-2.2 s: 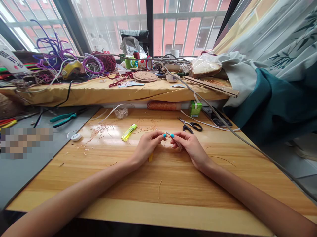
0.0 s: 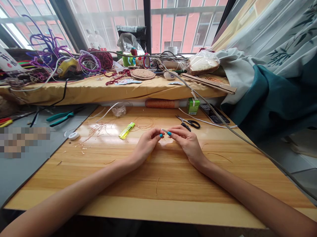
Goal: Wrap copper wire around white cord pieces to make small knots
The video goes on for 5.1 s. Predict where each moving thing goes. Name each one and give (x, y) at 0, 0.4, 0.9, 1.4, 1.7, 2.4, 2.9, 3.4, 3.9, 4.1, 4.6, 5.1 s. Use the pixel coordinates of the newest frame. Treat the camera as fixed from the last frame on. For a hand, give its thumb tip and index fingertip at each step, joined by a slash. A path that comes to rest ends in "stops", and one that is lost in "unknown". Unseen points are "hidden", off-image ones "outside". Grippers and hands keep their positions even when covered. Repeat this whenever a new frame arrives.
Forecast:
white cord bundle wrapped with copper wire: (166, 132) (165, 133) (165, 132) (164, 134) (164, 134) (165, 136) (170, 139) (169, 141) (166, 143) (167, 145) stops
left hand: (164, 135)/(166, 134) (163, 134)/(164, 134) (165, 135)/(166, 135) (165, 135)/(166, 134) (164, 135)/(165, 133) (164, 135)/(165, 134) (163, 136)/(166, 135) (162, 136)/(163, 133) (162, 136)/(163, 135) (162, 137)/(164, 135) (161, 141)/(164, 140) (161, 142)/(162, 142)
right hand: (169, 133)/(165, 131) (168, 134)/(164, 132) (169, 134)/(165, 132) (169, 138)/(164, 134) (168, 139)/(162, 135) (170, 138)/(165, 135) (171, 135)/(167, 134) (169, 137)/(163, 131) (170, 136)/(164, 136) (170, 137)/(165, 136) (174, 135)/(172, 136) (173, 136)/(173, 138)

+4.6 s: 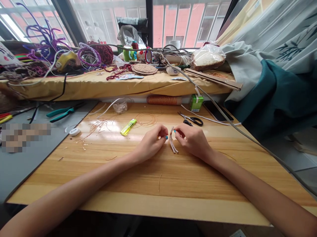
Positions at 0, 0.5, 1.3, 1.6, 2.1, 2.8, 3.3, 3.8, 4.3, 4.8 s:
white cord bundle wrapped with copper wire: (171, 140) (171, 143) (173, 138) (171, 134) (173, 138) (174, 137) (173, 135) (173, 134) (173, 133) (177, 129)
left hand: (164, 138)/(167, 137) (163, 139)/(165, 139) (165, 136)/(171, 136) (165, 135)/(170, 135) (164, 136)/(170, 136) (164, 135)/(170, 134) (164, 136)/(170, 136) (166, 138)/(171, 141) (167, 138)/(172, 142) (166, 139)/(175, 140)
right hand: (177, 132)/(174, 133) (176, 133)/(176, 135) (175, 132)/(171, 131) (173, 133)/(169, 128) (174, 134)/(168, 124) (173, 133)/(169, 131) (174, 133)/(171, 132) (175, 132)/(172, 133) (175, 132)/(173, 134) (180, 126)/(175, 126)

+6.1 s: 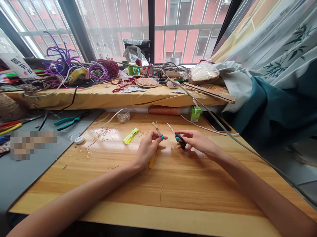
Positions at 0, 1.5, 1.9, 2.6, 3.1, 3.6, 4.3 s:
white cord bundle wrapped with copper wire: (158, 131) (160, 129) (162, 130) (162, 130) (164, 131) (171, 138) (166, 135)
black-handled scissors: (177, 137) (177, 142) (177, 142) (177, 143) (181, 129) (184, 126) (184, 126)
left hand: (163, 137)/(162, 138) (161, 136)/(166, 136) (157, 136)/(158, 142) (159, 137)/(159, 142) (164, 137)/(169, 136) (168, 147)/(169, 149) (162, 140)/(167, 139)
right hand: (178, 137)/(173, 135) (172, 142)/(168, 146) (173, 140)/(172, 148) (172, 141)/(173, 149) (183, 134)/(183, 124) (171, 145)/(168, 151) (185, 138)/(177, 137)

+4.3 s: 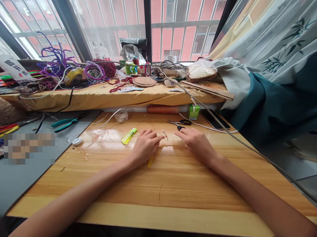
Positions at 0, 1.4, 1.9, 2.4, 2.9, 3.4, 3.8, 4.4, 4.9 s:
white cord bundle wrapped with copper wire: (164, 134) (170, 138) (170, 137) (165, 129) (173, 136) (157, 128) (156, 128) (155, 126) (153, 126)
flat yellow stick: (150, 161) (150, 161) (150, 161) (150, 161) (150, 161) (152, 155) (153, 156) (168, 174) (180, 160)
left hand: (160, 140)/(165, 138) (164, 141)/(161, 144) (165, 138)/(164, 144) (165, 136)/(160, 141) (168, 141)/(168, 144) (159, 133)/(158, 129) (159, 132)/(159, 135) (158, 131)/(159, 132) (159, 134)/(158, 127)
right hand: (184, 137)/(175, 136) (169, 140)/(165, 139) (170, 139)/(167, 139) (169, 140)/(165, 138) (171, 139)/(167, 141) (160, 168)/(153, 156) (161, 161)/(158, 157) (162, 158)/(165, 158) (174, 146)/(178, 141)

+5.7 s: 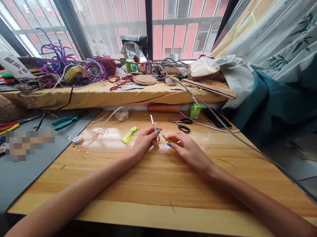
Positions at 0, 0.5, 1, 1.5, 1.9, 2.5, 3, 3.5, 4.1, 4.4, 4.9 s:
white cord bundle wrapped with copper wire: (155, 127) (158, 130) (160, 131) (158, 135) (163, 140) (159, 138) (162, 132) (162, 132) (162, 135) stops
flat yellow stick: (166, 138) (164, 145) (164, 146) (184, 142) (184, 142) (181, 143) (184, 139) (184, 140) (183, 142) (183, 143) (168, 145)
left hand: (160, 131)/(163, 129) (163, 134)/(165, 133) (164, 135)/(167, 135) (161, 134)/(156, 133) (164, 140)/(165, 137) (158, 130)/(160, 135) (156, 126)/(157, 135) (166, 137)/(163, 142) (165, 140)/(166, 141) stops
right hand: (169, 144)/(165, 140) (171, 145)/(165, 142) (172, 147)/(165, 146) (175, 144)/(170, 145) (172, 146)/(169, 145) (172, 146)/(171, 149) (174, 141)/(172, 143) (175, 143)/(170, 143) (176, 145)/(172, 148) stops

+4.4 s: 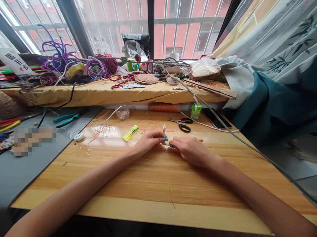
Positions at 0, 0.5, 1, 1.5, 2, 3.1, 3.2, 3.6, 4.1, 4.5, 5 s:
white cord bundle wrapped with copper wire: (164, 134) (164, 135) (163, 134) (163, 134) (163, 134) (160, 137) (160, 138) (160, 138) (161, 139) stops
flat yellow stick: (184, 142) (169, 143) (171, 141) (180, 140) (182, 140) (181, 141) (181, 142) (168, 143) stops
left hand: (167, 139)/(167, 141) (167, 139)/(167, 141) (167, 138)/(166, 141) (166, 138)/(166, 141) (166, 138)/(166, 143) (161, 130)/(162, 130) (161, 131)/(162, 130) (162, 131)/(163, 132) (163, 133)/(164, 134) (164, 133)/(164, 135) (163, 134)/(162, 137)
right hand: (177, 146)/(172, 148) (177, 145)/(174, 149) (176, 142)/(170, 141) (174, 143)/(172, 144) (174, 143)/(173, 145) (172, 146)/(169, 146) stops

